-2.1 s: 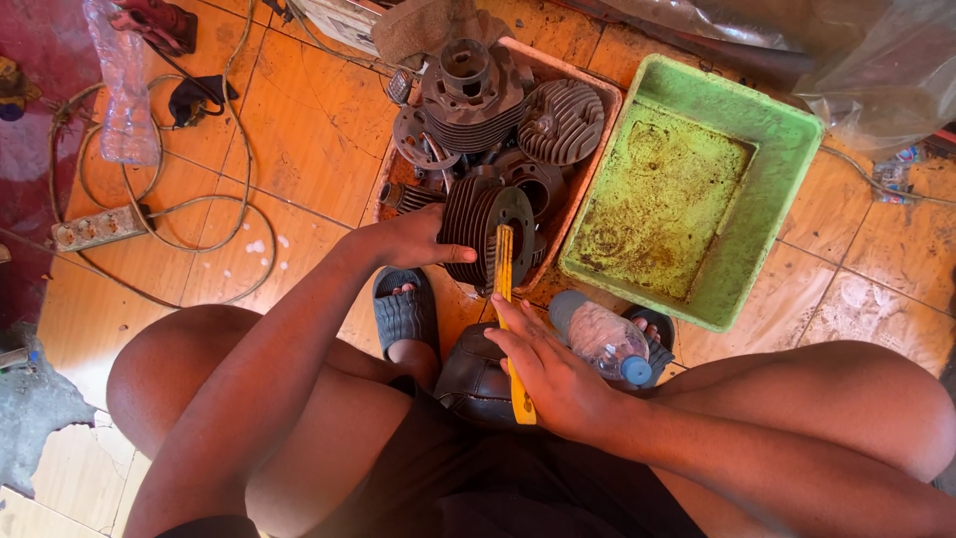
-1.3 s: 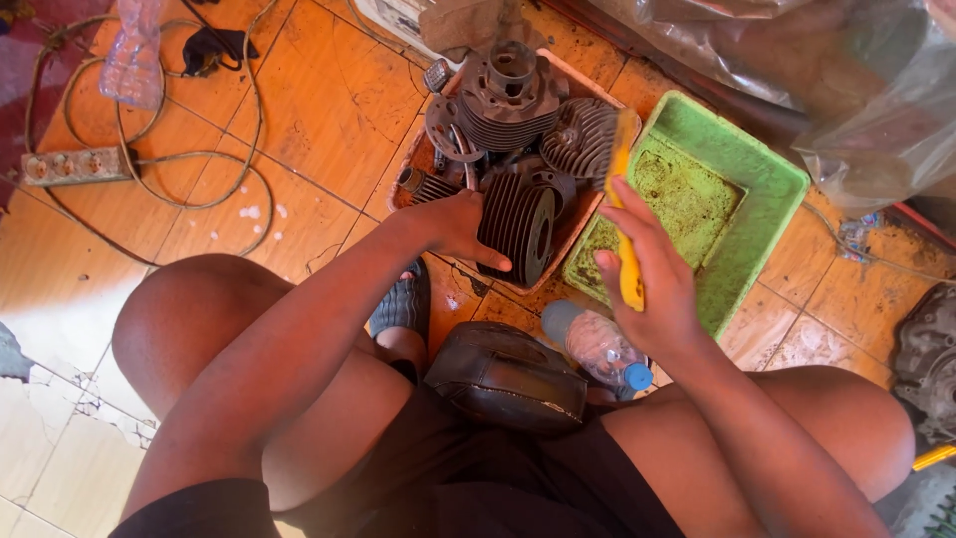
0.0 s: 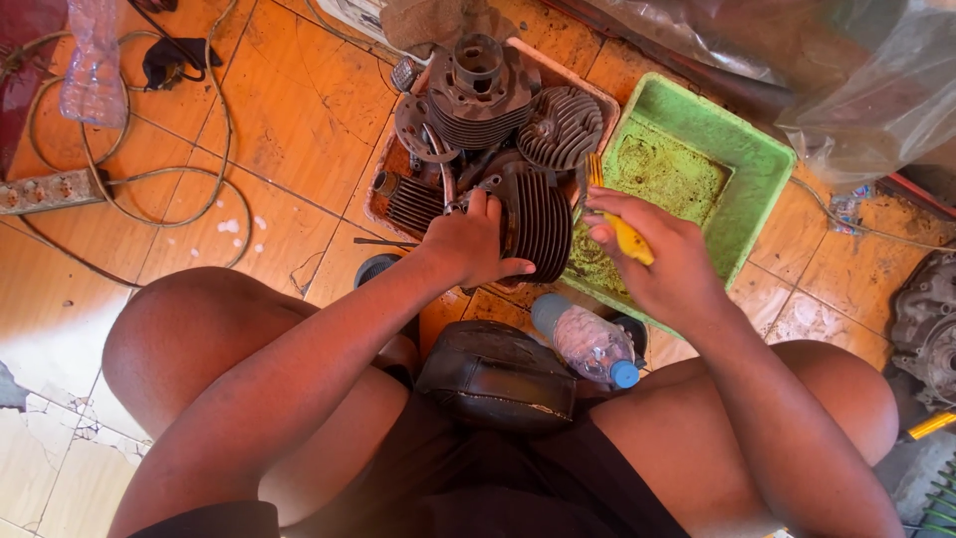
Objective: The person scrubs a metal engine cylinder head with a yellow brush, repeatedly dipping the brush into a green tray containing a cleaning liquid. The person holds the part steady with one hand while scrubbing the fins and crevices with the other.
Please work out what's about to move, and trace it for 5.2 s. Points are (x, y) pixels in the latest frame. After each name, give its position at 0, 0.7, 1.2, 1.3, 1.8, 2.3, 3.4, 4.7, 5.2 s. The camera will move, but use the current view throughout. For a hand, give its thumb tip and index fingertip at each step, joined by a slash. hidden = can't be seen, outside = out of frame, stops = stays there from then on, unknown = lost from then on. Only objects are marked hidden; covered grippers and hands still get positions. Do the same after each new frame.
yellow wire brush: (612, 217) (615, 248) (688, 259) (700, 266) (585, 297) (586, 232) (599, 237) (578, 263) (558, 243)
right hand: (597, 226)/(584, 205) (606, 248)/(586, 235) (673, 272)/(669, 253) (676, 276)/(682, 256) (580, 340)/(579, 296) (578, 276)/(575, 238) (604, 265)/(593, 236) (576, 315)/(583, 266) (551, 298)/(555, 250)

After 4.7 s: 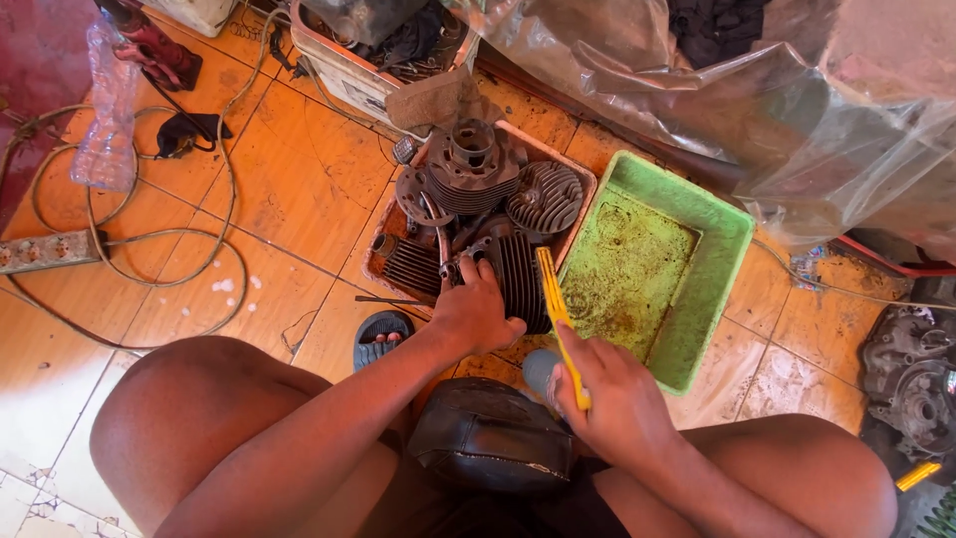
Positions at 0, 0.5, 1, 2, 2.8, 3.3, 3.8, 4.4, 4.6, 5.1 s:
yellow wire brush: (560, 323) (541, 304) (539, 267) (546, 290) (541, 291) (533, 283) (535, 255) (522, 279) (510, 254) (521, 243)
right hand: (560, 372)/(564, 325) (536, 355)/(539, 311) (545, 307)/(540, 279) (545, 332)/(542, 294) (549, 332)/(539, 295) (538, 327)/(532, 285) (547, 276)/(528, 250) (526, 304)/(511, 283) (520, 278)/(505, 258) (522, 256)/(516, 232)

